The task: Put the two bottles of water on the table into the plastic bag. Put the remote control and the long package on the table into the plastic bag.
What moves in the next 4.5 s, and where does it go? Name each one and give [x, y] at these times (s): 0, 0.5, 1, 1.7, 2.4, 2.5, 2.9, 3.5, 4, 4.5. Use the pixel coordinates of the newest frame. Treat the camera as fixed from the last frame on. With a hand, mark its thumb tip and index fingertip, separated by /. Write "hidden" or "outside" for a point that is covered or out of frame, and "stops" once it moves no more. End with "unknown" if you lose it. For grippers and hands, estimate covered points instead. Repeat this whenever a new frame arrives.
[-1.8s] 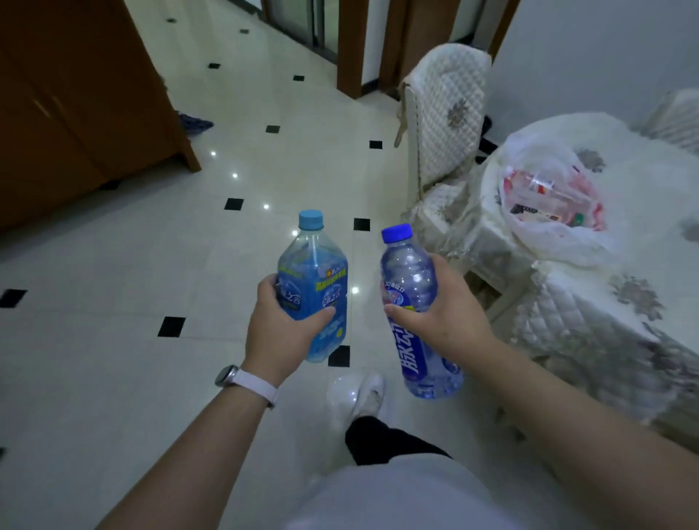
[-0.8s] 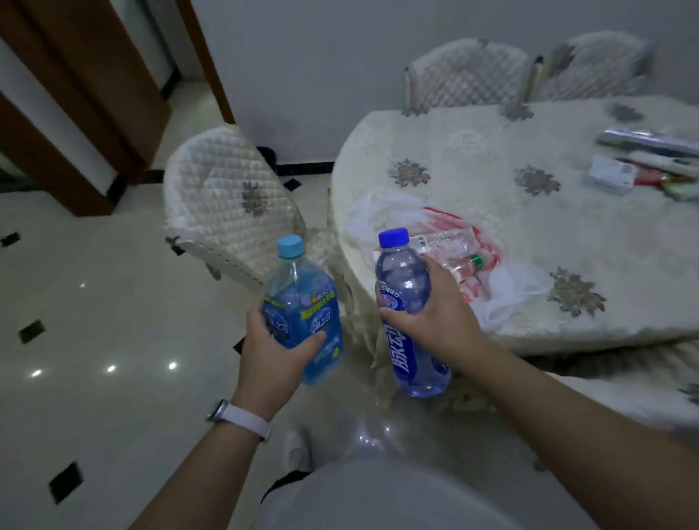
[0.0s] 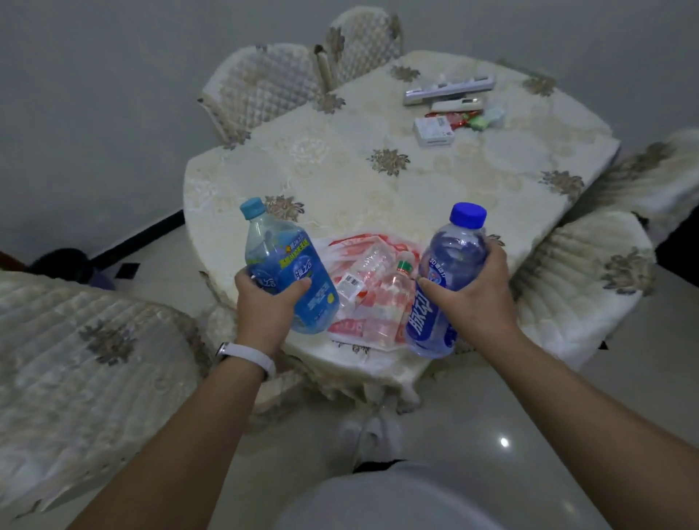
light blue drink bottle: [288, 268] [303, 243] [318, 237] [322, 246] [322, 246] [322, 246] [322, 246] hidden hidden hidden
bottle with dark blue cap: [448, 280] [446, 259] [436, 260] [438, 270] [438, 270] [438, 270] [438, 270] hidden hidden hidden
left hand: [306, 280]/[265, 263] [319, 252]/[285, 232] [332, 255]/[303, 230] [314, 272]/[307, 244] [491, 398]/[489, 364] [546, 432]/[545, 392] outside outside outside outside
right hand: [421, 280]/[470, 239] [419, 250]/[474, 226] [403, 259]/[460, 245] [422, 292]/[453, 272] [564, 420]/[574, 388] [611, 450]/[617, 419] outside outside outside outside

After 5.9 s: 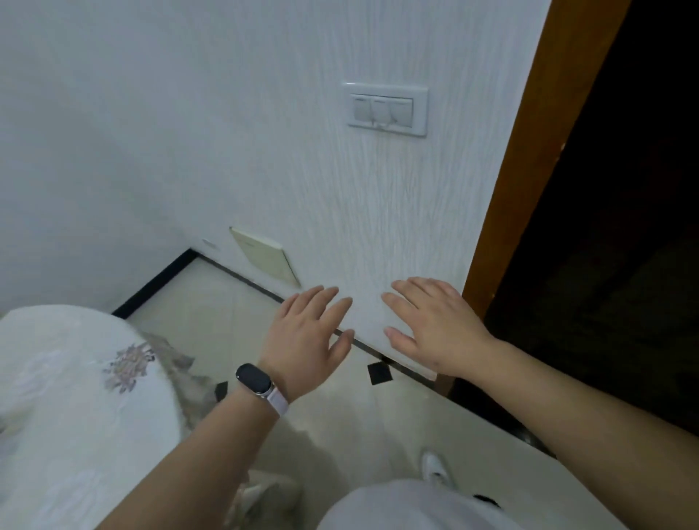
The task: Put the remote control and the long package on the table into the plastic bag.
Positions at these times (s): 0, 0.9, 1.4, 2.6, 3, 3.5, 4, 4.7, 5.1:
white remote control: outside outside outside outside outside outside outside outside [92, 479]
long white roll of cling film: outside outside outside outside outside outside outside outside [25, 471]
left hand: [347, 333]/[343, 302] [187, 258]/[177, 248] [74, 278]/[62, 277] outside outside outside outside outside [99, 458]/[90, 470]
right hand: [389, 328]/[390, 300] [210, 230]/[209, 219] [104, 245]/[103, 239] outside outside outside outside outside [43, 439]/[11, 475]

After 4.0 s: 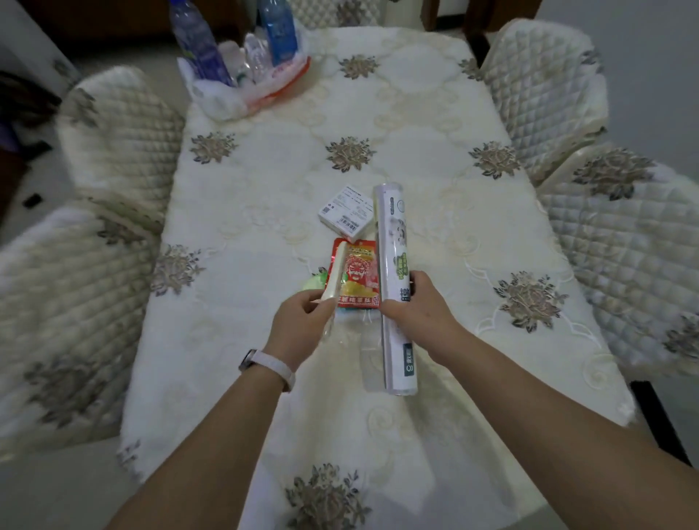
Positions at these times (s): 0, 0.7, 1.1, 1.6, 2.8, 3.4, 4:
white remote control: [333, 279] [155, 415] outside outside outside outside outside
long white roll of cling film: [395, 288] [271, 368] [54, 475] outside outside outside outside
left hand: [333, 299]/[338, 298] [160, 435]/[174, 418] outside outside outside outside outside
right hand: [379, 301]/[395, 279] [264, 395]/[264, 356] [44, 517]/[38, 470] outside outside outside outside

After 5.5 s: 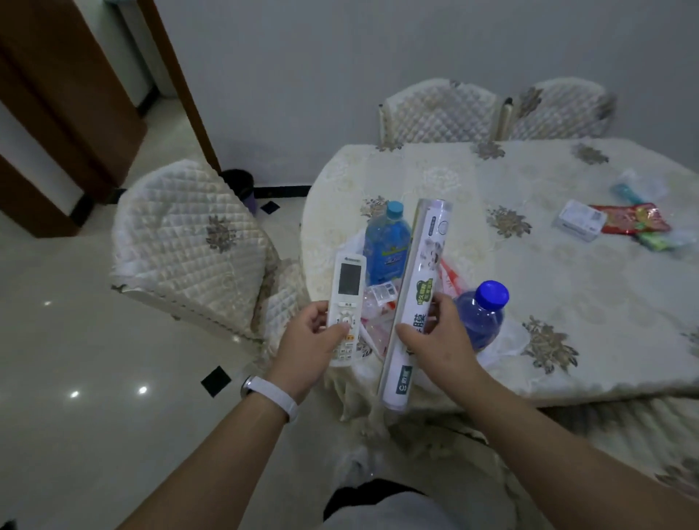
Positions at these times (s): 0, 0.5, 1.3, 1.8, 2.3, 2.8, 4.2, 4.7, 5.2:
white remote control: [346, 308] [383, 277] [415, 288] [409, 298] [416, 293] [405, 297] stops
long white roll of cling film: [416, 304] [433, 242] [465, 236] [443, 256] [455, 258] [459, 270] stops
white and red plastic bag: [431, 311] [431, 311] [431, 311] [431, 311] [431, 311] [431, 311] [416, 309] [407, 314] [414, 309]
left hand: [344, 326]/[344, 309] [379, 288]/[382, 279] [414, 291]/[418, 290] [400, 296]/[405, 278] [405, 295]/[412, 278] [402, 254]/[409, 245] [433, 219]/[437, 219] [418, 219]/[426, 219] [418, 211]/[424, 213]
right hand: [398, 326]/[418, 297] [409, 264]/[435, 241] [461, 269]/[473, 244] [446, 289]/[448, 266] [458, 287]/[468, 278] [472, 307]/[478, 290] [466, 285]/[478, 277] [507, 319]/[503, 315] [524, 325]/[517, 319]

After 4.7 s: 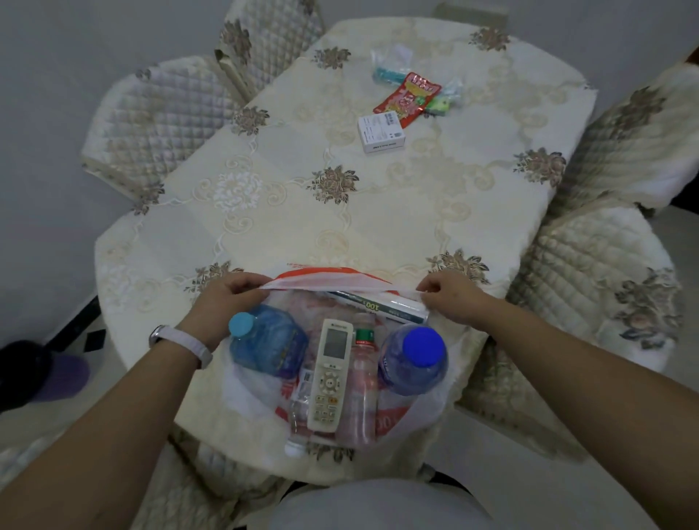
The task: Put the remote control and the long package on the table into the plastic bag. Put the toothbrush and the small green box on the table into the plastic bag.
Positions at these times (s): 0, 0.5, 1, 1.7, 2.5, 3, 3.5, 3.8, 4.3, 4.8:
white and red plastic bag: [339, 355] [341, 350] [397, 92] stops
left hand: [265, 291]/[273, 283] [256, 288]/[265, 283] [222, 402]/[225, 379] outside/[619, 526] outside outside outside outside outside outside
right hand: [422, 296]/[416, 295] [450, 309]/[438, 306] [464, 409]/[468, 382] outside outside outside outside outside outside outside

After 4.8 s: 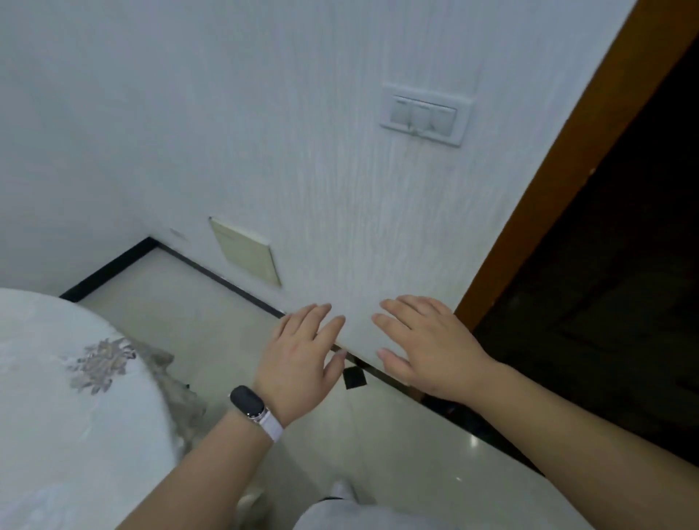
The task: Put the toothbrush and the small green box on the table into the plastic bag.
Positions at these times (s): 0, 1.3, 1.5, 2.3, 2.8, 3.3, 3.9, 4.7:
small green box: outside outside outside outside outside outside outside [54, 495]
left hand: [337, 352]/[334, 323] [59, 296]/[35, 301] outside outside outside outside outside [60, 483]/[63, 480]
right hand: [382, 349]/[382, 319] [95, 249]/[80, 247] [32, 277]/[16, 278] outside outside outside outside outside

